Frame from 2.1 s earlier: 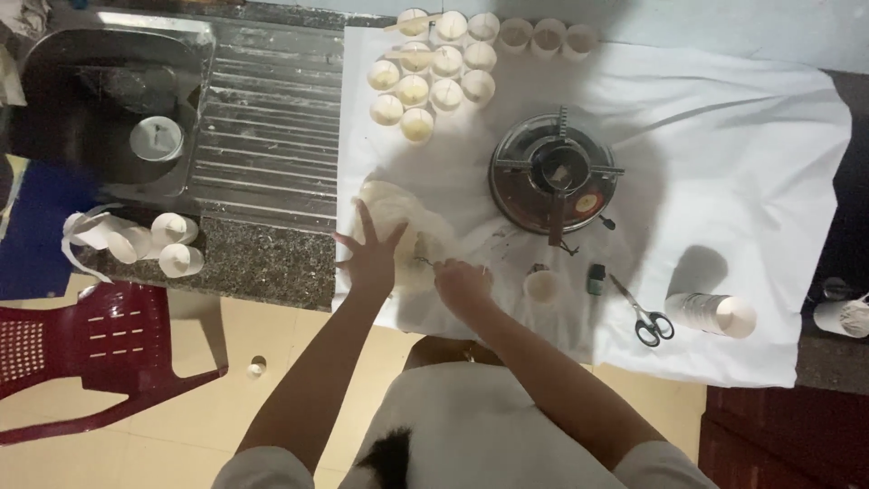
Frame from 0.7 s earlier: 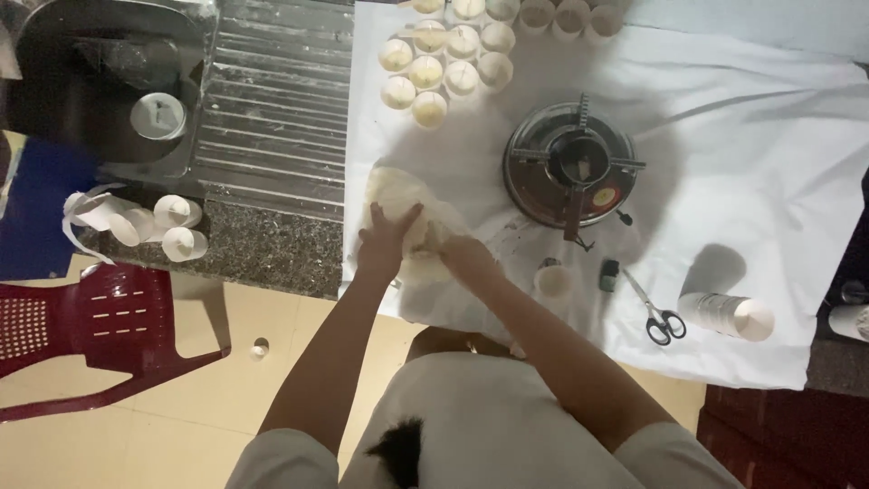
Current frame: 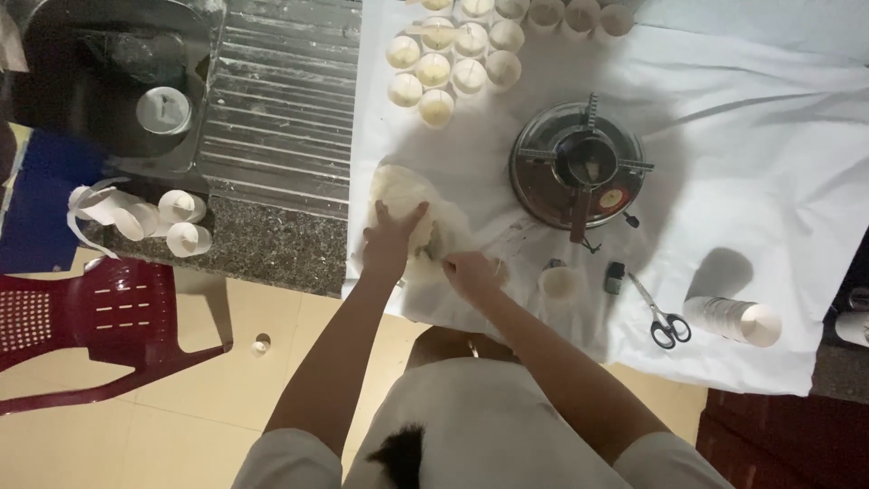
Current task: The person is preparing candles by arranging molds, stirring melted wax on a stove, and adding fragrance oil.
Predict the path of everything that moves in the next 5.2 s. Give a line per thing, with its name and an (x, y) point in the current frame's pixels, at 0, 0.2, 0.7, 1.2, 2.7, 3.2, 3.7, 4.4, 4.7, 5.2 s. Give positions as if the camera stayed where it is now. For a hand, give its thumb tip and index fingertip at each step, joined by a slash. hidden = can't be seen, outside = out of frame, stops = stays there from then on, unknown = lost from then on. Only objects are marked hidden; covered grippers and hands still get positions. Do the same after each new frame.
metal spoon: (440, 258) (433, 265) (459, 260) (607, 181) (636, 177) (621, 186) (620, 179) (612, 170) (611, 180) (602, 176)
left hand: (393, 254)/(420, 205) (395, 256)/(420, 209) (414, 265)/(420, 205) (413, 295)/(410, 270) unknown
right hand: (448, 266)/(448, 274) (443, 269)/(438, 277) (478, 268)/(473, 279) (624, 207)/(620, 200) (654, 195)/(640, 198) (642, 204)/(634, 207) (643, 196)/(634, 198) (632, 203)/(622, 179) (631, 207)/(629, 198) (619, 201)/(618, 190)

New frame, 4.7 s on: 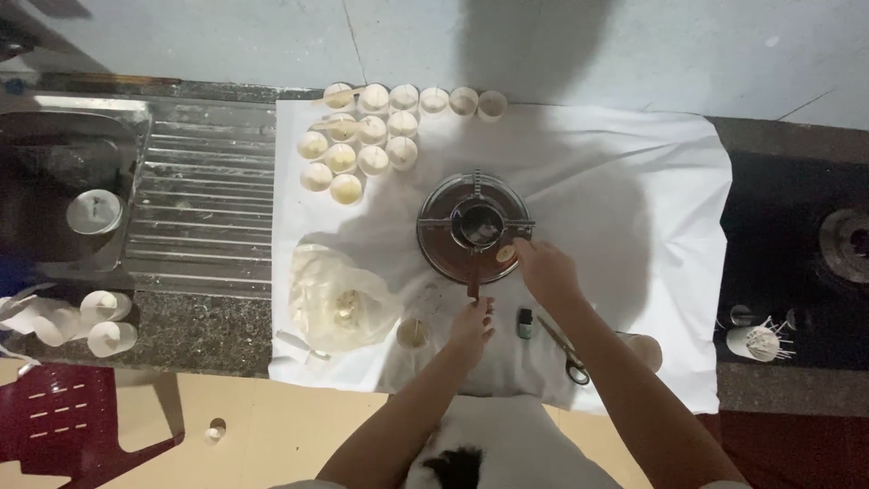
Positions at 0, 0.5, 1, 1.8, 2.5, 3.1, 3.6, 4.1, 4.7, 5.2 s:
left hand: (487, 300)/(490, 304) (475, 305)/(483, 309) (474, 316)/(477, 315) (475, 317)/(482, 325) stops
right hand: (522, 258)/(521, 250) (513, 253)/(512, 243) (511, 247)/(505, 236) (516, 253)/(510, 242) (514, 241)/(510, 253) (512, 245)/(507, 248) (514, 240)/(511, 243) (516, 242)/(513, 248) (508, 251)/(509, 253) (505, 251)/(505, 247)

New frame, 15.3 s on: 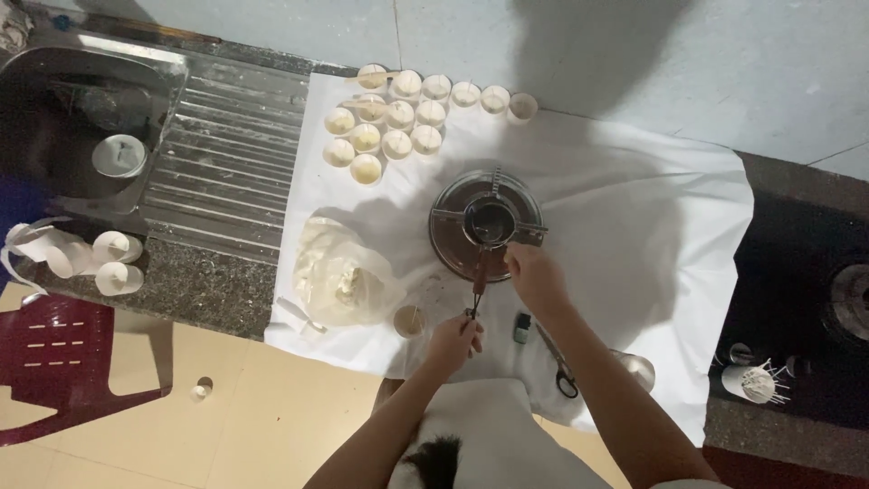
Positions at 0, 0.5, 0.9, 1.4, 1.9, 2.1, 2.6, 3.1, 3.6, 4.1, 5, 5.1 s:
metal spoon: (500, 240) (510, 232) (509, 232) (504, 231) (509, 226) (518, 226) (520, 226) (511, 229) (507, 230) (510, 225) (500, 237) (502, 236)
right hand: (510, 259)/(510, 254) (525, 240)/(522, 239) (520, 240)/(520, 240) (518, 232)/(516, 239) (523, 228)/(523, 232) (537, 226)/(537, 234) (534, 226)/(536, 236) (524, 234)/(526, 245) (520, 236)/(524, 246) (525, 235)/(526, 242) (513, 250)/(515, 257) (517, 248)/(518, 253)

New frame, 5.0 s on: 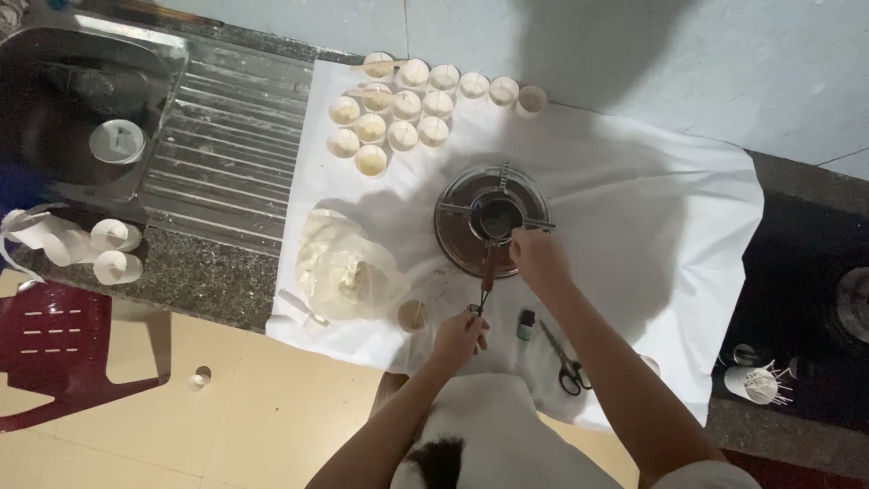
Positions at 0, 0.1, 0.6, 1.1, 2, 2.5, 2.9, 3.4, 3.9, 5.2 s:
metal spoon: (506, 231) (508, 230) (512, 230) (521, 220) (536, 218) (526, 228) (529, 228) (517, 228) (524, 224) (512, 232)
right hand: (519, 244)/(521, 252) (523, 242)/(524, 248) (525, 235)/(526, 241) (538, 224)/(537, 229) (561, 215)/(563, 227) (550, 243)/(550, 242) (552, 241)/(551, 239) (533, 236)/(532, 243) (541, 230)/(542, 237) (534, 251)/(524, 256)

